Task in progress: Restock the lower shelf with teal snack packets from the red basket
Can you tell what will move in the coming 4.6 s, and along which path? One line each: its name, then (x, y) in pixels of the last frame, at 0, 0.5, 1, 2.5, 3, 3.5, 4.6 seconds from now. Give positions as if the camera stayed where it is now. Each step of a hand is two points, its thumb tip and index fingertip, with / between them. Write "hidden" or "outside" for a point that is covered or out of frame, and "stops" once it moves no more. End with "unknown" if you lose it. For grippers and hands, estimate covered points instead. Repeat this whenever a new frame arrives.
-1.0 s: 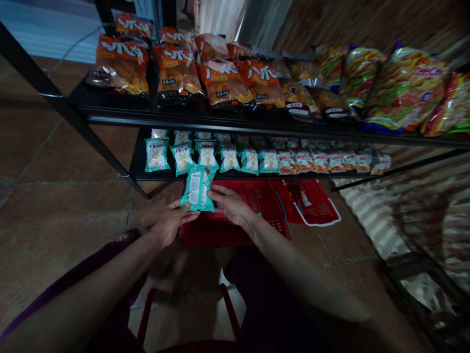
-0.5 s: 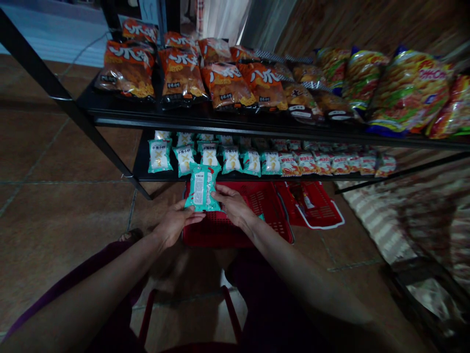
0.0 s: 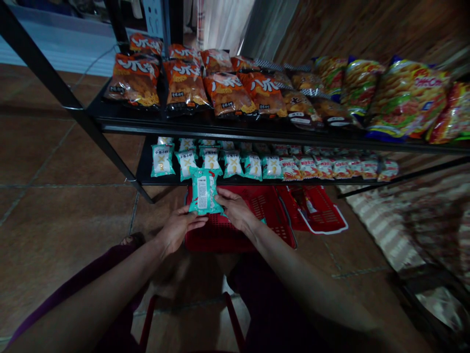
teal snack packet: (206, 191) (206, 191) (206, 192) (209, 198) (186, 205) (181, 211) (170, 169)
left hand: (201, 213)/(203, 209) (202, 204)/(204, 207) (203, 205)/(204, 207) (192, 200)/(194, 197) (179, 191)/(180, 192) (173, 189)/(177, 194) unknown
right hand: (213, 196)/(215, 190) (214, 196)/(216, 189) (215, 195)/(216, 191) (210, 204)/(210, 201) (193, 218)/(194, 206) (185, 229)/(188, 218) (166, 185)/(172, 179)

